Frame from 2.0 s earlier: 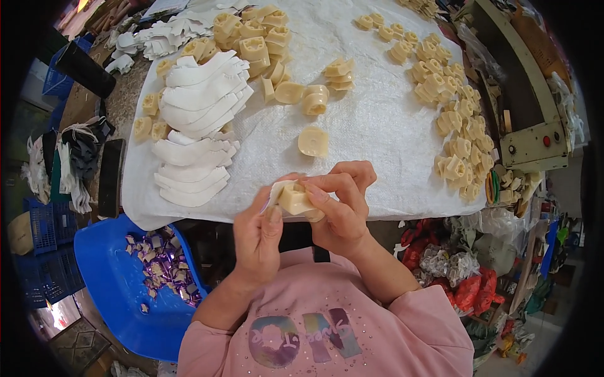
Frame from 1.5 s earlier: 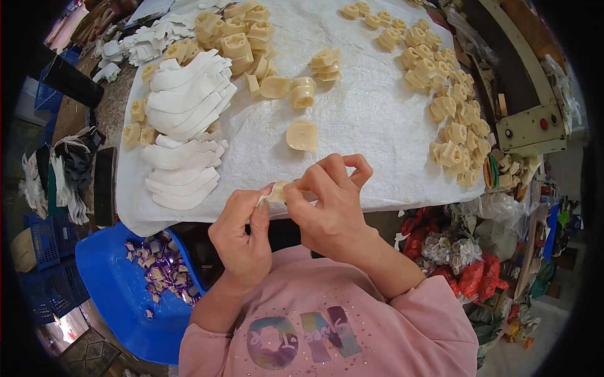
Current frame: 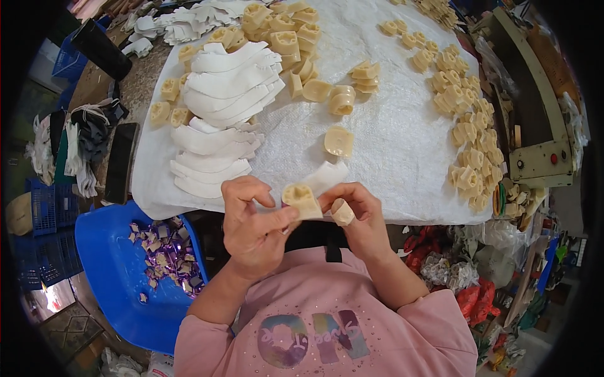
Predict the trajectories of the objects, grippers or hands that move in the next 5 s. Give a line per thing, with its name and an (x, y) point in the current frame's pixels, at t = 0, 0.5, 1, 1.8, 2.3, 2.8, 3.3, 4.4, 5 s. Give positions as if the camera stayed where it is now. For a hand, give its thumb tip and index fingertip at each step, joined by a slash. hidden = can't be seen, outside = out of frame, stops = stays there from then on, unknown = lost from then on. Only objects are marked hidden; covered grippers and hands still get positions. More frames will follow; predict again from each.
beige plastic shoe heel: (301, 201) (324, 208) (313, 207) (318, 196) (321, 201) (337, 187) (324, 212) (307, 193) (319, 207)
purple foil strip with white backing: (323, 178) (331, 199) (323, 213) (313, 194) (312, 201) (323, 191) (317, 196) (294, 187) (311, 220)
left hand: (296, 214)/(294, 212) (312, 219)/(313, 219) (308, 217)/(303, 218) (319, 199)/(313, 191) (325, 206)/(317, 199) (309, 222)/(317, 195) (308, 203)/(317, 167) (279, 187)/(290, 150) (315, 218)/(318, 186)
right hand: (325, 210)/(323, 194) (349, 207)/(330, 199) (334, 204)/(321, 191) (327, 195)/(323, 184) (326, 205)/(330, 189) (334, 208)/(335, 162) (323, 198)/(313, 184) (328, 189)/(319, 163) (331, 183)/(325, 196)

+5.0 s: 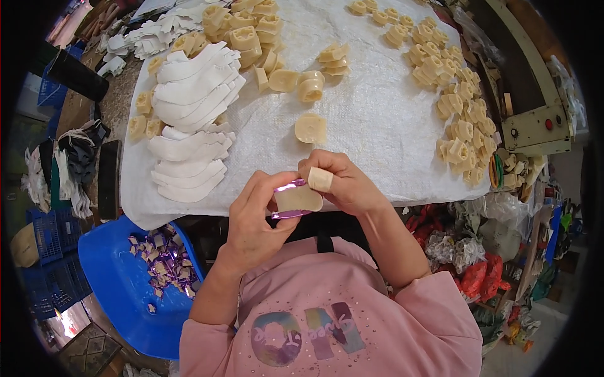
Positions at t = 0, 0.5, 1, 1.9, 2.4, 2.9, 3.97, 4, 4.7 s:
beige plastic shoe heel: (298, 199) (299, 203) (291, 194) (262, 194) (157, 257) hidden hidden hidden hidden
purple foil strip with white backing: (292, 213) (304, 185) (291, 174) (264, 190) (157, 250) hidden hidden hidden hidden
beige plastic shoe heel: (311, 128) (311, 128) (311, 128) (311, 128) (311, 128) (311, 128) (311, 128) (311, 128) (335, 127)
purple foil strip with white backing: hidden hidden hidden hidden hidden (164, 189) (272, 188) (263, 179) (258, 153)
left hand: (297, 211)/(294, 177) (310, 205)/(289, 183) (306, 192)/(277, 180) (269, 203)/(261, 193) (163, 258)/(153, 251) (170, 190)/(148, 173) (264, 189)/(268, 165) (263, 185)/(268, 164) (258, 157)/(280, 161)
right hand: (306, 172)/(304, 186) (314, 179)/(295, 182) (309, 171)/(286, 172) (265, 204)/(269, 181) (217, 169)/(202, 159) (184, 162)/(168, 160) (295, 175)/(285, 156) (305, 167)/(296, 145) (338, 132)/(335, 112)

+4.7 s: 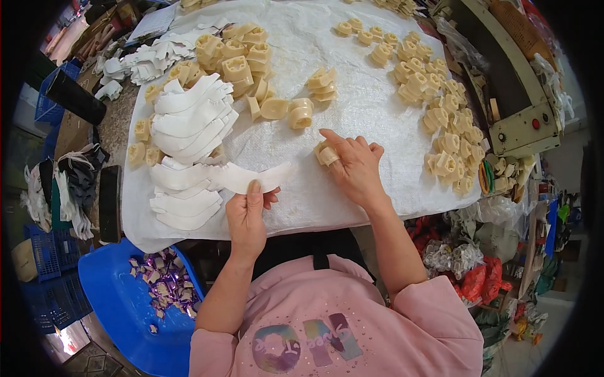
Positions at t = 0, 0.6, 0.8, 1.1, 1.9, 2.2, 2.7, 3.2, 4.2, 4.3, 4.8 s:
beige plastic shoe heel: (324, 151) (359, 144) (367, 142) (383, 140) (379, 156) (385, 151) (355, 114) (324, 162) (288, 210) stops
purple foil strip with white backing: (253, 180) (260, 190) (258, 186) (257, 195) (262, 203) (265, 203) (264, 202) (257, 195) (257, 205) (257, 205) (273, 212)
left hand: (253, 185)/(274, 187) (258, 193)/(278, 196) (259, 190)/(280, 189) (255, 197)/(264, 179) (244, 198)/(264, 182) (248, 200)/(267, 184) (246, 199)/(266, 185) (242, 197)/(260, 180) (262, 215)/(278, 196) (258, 217)/(271, 194) (269, 219)/(271, 209)
right hand: (327, 156)/(324, 137) (362, 155)/(369, 145) (374, 146)/(379, 132) (389, 151)/(389, 133) (394, 169)/(386, 150) (398, 167)/(393, 146) (362, 123)/(362, 106) (328, 173)/(330, 147) (298, 209)/(297, 200) (302, 210)/(300, 201) (308, 218)/(299, 206)

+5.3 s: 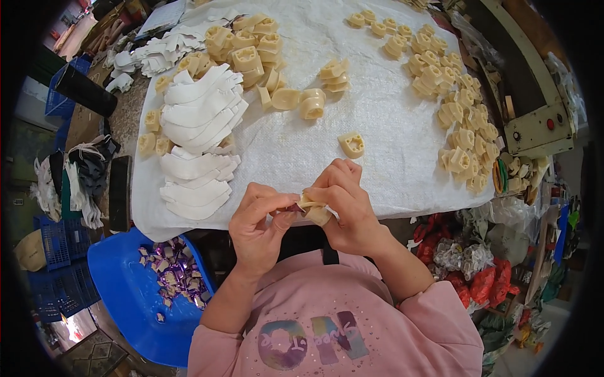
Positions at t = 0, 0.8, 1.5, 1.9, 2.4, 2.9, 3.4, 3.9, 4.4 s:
beige plastic shoe heel: (308, 202) (286, 201) (309, 219) (306, 212) (308, 224) (303, 204) (308, 210) (307, 215) (311, 229)
purple foil strip with white backing: (293, 207) (294, 191) (319, 209) (316, 212) (325, 229) (290, 206) (311, 217) (295, 211) (297, 219)
left hand: (294, 210)/(295, 199) (281, 218)/(285, 217) (297, 230)/(299, 227) (296, 222)/(297, 221) (306, 227)/(307, 228) (301, 209)/(297, 201) (303, 214)/(299, 210) (287, 211)/(298, 175) (288, 226)/(290, 174)
right hand: (319, 211)/(307, 201) (310, 220)/(301, 208) (339, 212)/(317, 204) (323, 216)/(310, 202) (312, 218)/(302, 194) (313, 207)/(311, 195) (315, 214)/(315, 200) (309, 226)/(306, 187) (303, 208)/(292, 207)

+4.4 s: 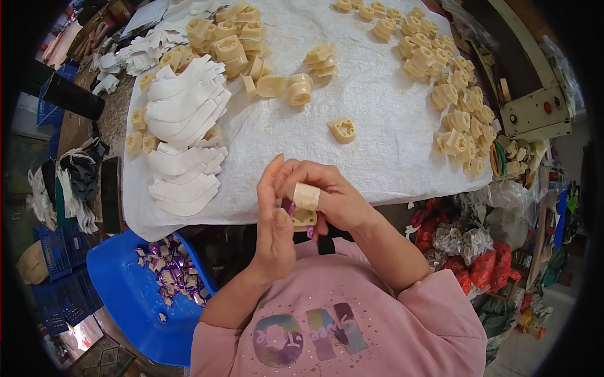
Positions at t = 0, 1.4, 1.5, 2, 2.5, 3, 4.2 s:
beige plastic shoe heel: (303, 216) (287, 192) (288, 198) (298, 204) (290, 199) (268, 194) hidden
purple foil strip with white backing: (288, 205) (289, 210) (284, 215) (299, 187) (294, 179) (271, 177) hidden
left hand: (277, 213)/(280, 160) (300, 207)/(278, 170) (296, 209)/(283, 177) (304, 210)/(287, 185) (308, 198)/(280, 185) (277, 193)/(251, 182) (198, 203)/(186, 191)
right hand: (293, 194)/(283, 193) (302, 182)/(293, 177) (302, 173)/(293, 179) (306, 181)/(298, 187) (308, 173)/(286, 175) (288, 170)/(277, 159) (193, 164)/(191, 162)

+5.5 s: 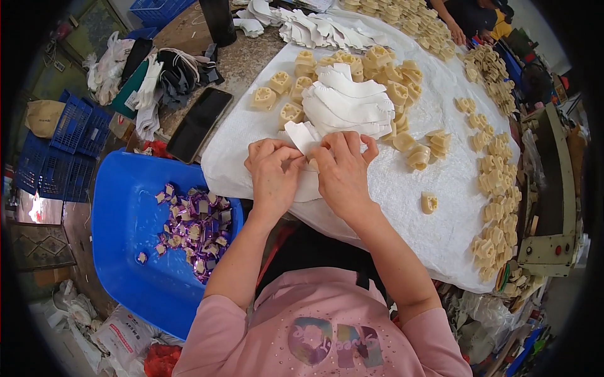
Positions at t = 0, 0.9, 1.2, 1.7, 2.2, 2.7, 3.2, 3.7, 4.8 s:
purple foil strip with white backing: (302, 137) (304, 136) (306, 134) (308, 137) (309, 136) (318, 152) (366, 148) (436, 190) (367, 194)
left hand: (300, 161)/(300, 157) (304, 161)/(303, 156) (305, 160)/(305, 154) (308, 161)/(306, 156) (307, 162)/(305, 156) (310, 161)/(310, 154) (300, 160)/(297, 153) (321, 181)/(314, 142) (363, 197)/(376, 191)
right hand: (322, 162)/(320, 163) (320, 165)/(318, 164) (325, 163)/(320, 160) (324, 163)/(321, 161) (328, 160)/(322, 159) (332, 167)/(333, 158) (391, 158)/(395, 151) (437, 210)/(443, 204) (414, 219)/(421, 199)

